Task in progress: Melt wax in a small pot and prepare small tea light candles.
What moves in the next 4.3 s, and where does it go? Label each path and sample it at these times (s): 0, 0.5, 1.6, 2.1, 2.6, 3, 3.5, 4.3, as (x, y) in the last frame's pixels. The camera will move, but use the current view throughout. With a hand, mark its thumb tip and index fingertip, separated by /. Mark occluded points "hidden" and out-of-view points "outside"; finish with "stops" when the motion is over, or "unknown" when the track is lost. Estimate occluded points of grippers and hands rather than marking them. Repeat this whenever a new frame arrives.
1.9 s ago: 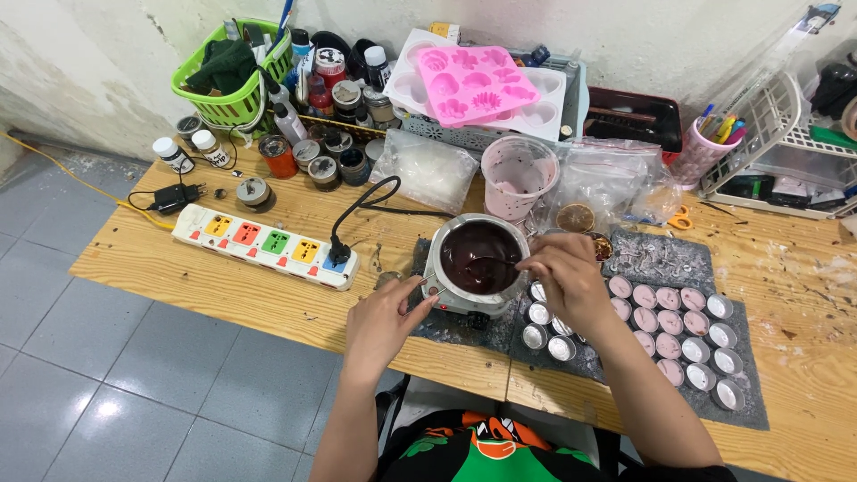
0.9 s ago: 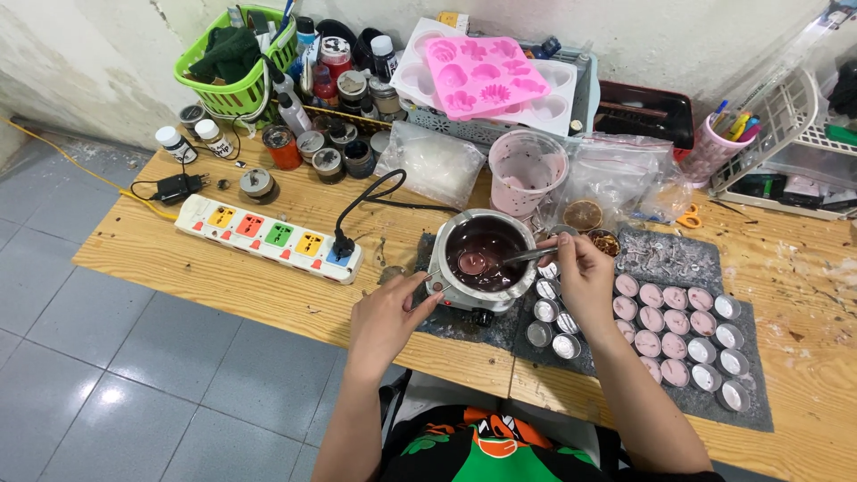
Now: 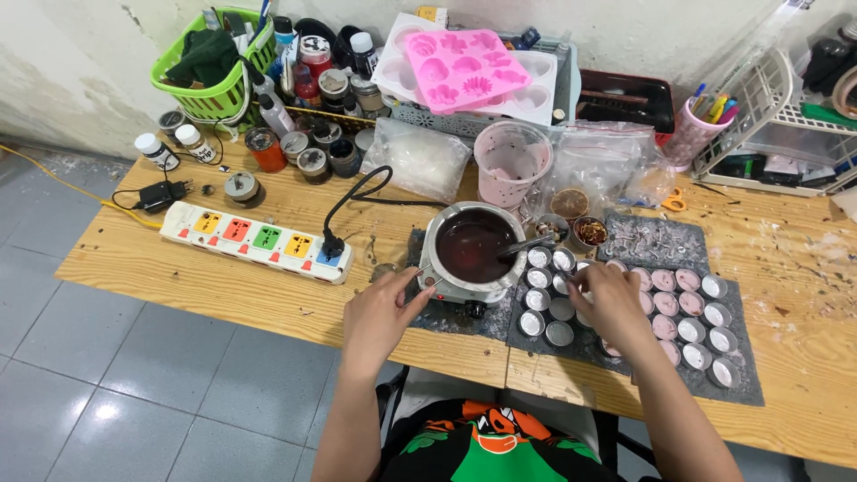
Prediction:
left hand: (432, 292)/(417, 272) (431, 292)/(415, 270) (432, 298)/(414, 274) (431, 301)/(417, 278) (411, 327)/(384, 284) (396, 349)/(359, 309) (393, 387)/(385, 364) (407, 390)/(407, 384)
right hand: (568, 290)/(579, 286) (597, 265)/(597, 261) (562, 296)/(562, 282) (535, 262)/(530, 244) (535, 267)/(536, 240) (535, 273)/(540, 245) (544, 290)/(561, 255) (641, 383)/(658, 345)

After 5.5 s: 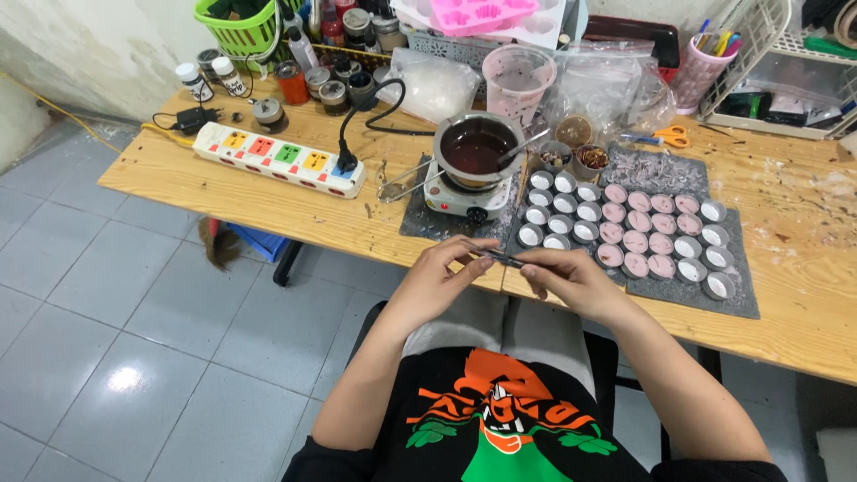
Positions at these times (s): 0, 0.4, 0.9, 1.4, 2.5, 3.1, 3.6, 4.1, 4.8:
metal tweezers: (501, 257) (528, 164) (489, 147) (493, 131) (503, 124) (495, 142) (514, 155) (530, 166) (537, 168)
aluminium tea light cup: hidden hidden hidden (466, 130) (476, 121) (479, 148) (487, 145) (497, 150) (504, 152)
left hand: (490, 264)/(499, 245) (428, 197)/(413, 163) (437, 192)/(423, 173) (436, 189)/(425, 168) (442, 186)/(424, 169) stops
right hand: (527, 273)/(512, 266) (548, 183)/(541, 158) (499, 157)/(501, 150) (512, 142)/(510, 138) (522, 135)/(522, 131) (511, 150)/(515, 146) (535, 177)/(537, 167) (543, 187)/(545, 177) (545, 188)/(550, 181)

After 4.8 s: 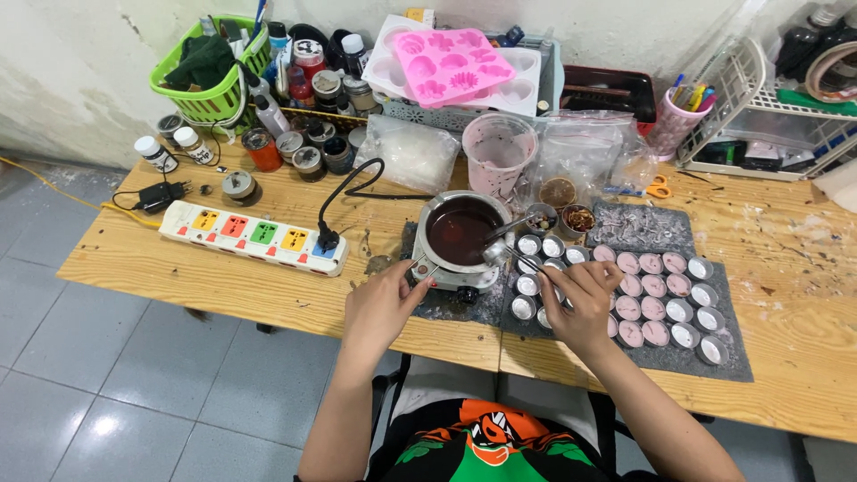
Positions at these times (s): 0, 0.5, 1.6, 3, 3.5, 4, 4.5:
metal spoon: (514, 224) (514, 224) (514, 224) (492, 219) (501, 239) (491, 237) (501, 245)
metal tweezers: (530, 262) (536, 258) (597, 308) hidden (591, 272) stops
aluminium tea light cup: (494, 250) (496, 248) (581, 321) (566, 312) stops
right hand: (539, 276)/(543, 271) (546, 269)/(550, 264) (623, 324)/(618, 323) (518, 219)/(510, 215) (527, 223)/(511, 227) (507, 251)/(501, 242) (518, 233)/(505, 237)

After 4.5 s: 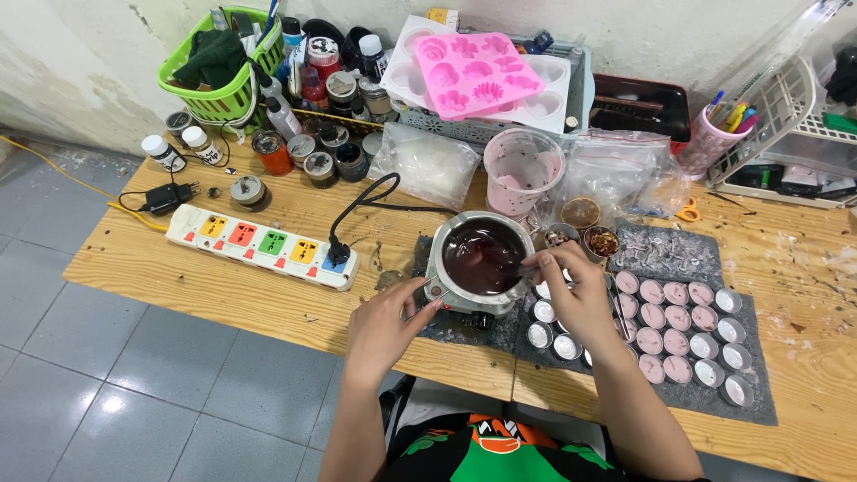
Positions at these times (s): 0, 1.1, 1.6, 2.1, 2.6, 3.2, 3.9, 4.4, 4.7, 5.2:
metal spoon: (522, 269) (519, 250) (514, 267) (506, 265) (514, 241) (523, 258) (510, 259) (518, 246) (522, 265) (513, 253)
right hand: (542, 259)/(528, 261) (562, 249)/(549, 245) (542, 255)/(528, 255) (543, 257)/(531, 256) (552, 250)/(541, 244) (559, 243)/(542, 246) (548, 252)/(531, 251) (560, 251)/(548, 247) (543, 260)/(532, 257) (544, 266)/(533, 262)

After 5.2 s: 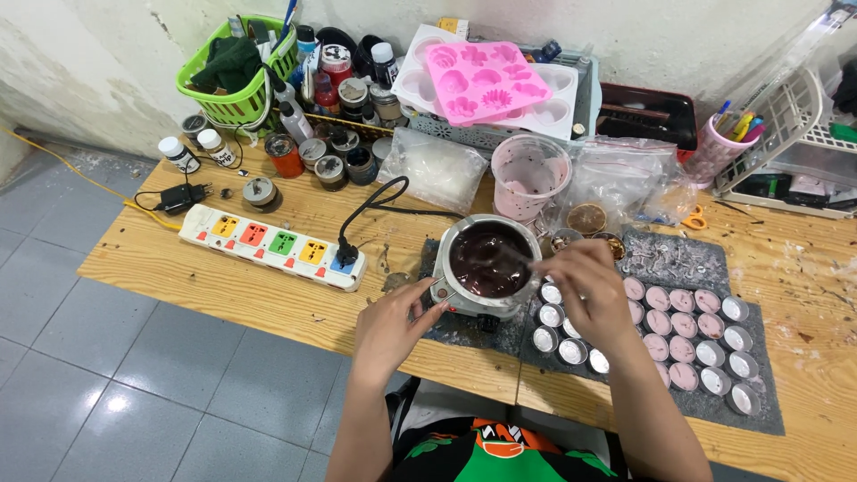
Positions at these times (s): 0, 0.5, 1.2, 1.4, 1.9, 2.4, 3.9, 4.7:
left hand: (446, 308)/(433, 280) (445, 308)/(433, 282) (445, 308)/(433, 281) (445, 309)/(433, 284) (444, 308)/(433, 283) (446, 309)/(433, 282) (442, 307)/(430, 281) (433, 280)/(420, 256)
right hand: (547, 270)/(536, 266) (523, 270)/(516, 259) (540, 264)/(535, 264) (539, 263)/(535, 256) (543, 261)/(541, 255) (546, 258)/(542, 253) (539, 272)/(539, 267) (537, 259)/(532, 252)

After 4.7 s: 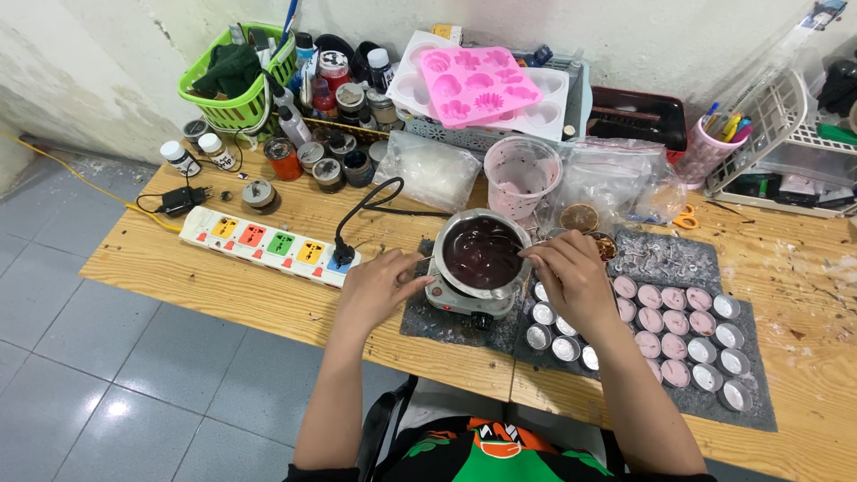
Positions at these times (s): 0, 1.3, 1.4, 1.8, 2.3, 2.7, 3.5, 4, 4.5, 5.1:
metal spoon: (510, 245) (514, 269) (515, 245) (519, 268) (519, 240) (523, 265) (527, 259) (519, 262) (519, 254) (530, 214)
pink wax disc: hidden hidden hidden hidden hidden hidden hidden (461, 260) (470, 254) (491, 251)
left hand: (431, 281)/(418, 258) (433, 285)/(421, 262) (433, 284)/(421, 261) (434, 284)/(423, 262) (434, 284)/(423, 260) (435, 285)/(423, 262) (436, 286)/(423, 263) (435, 286)/(423, 262) (437, 287)/(423, 262) (448, 237)/(426, 209)
right hand: (532, 259)/(527, 252) (526, 267)/(523, 260) (535, 259)/(531, 255) (535, 259)/(524, 259) (560, 246)/(548, 242) (547, 253)/(532, 256) (545, 250)/(535, 251) (564, 244)/(544, 249) (572, 238)/(552, 242) (565, 164)/(551, 184)

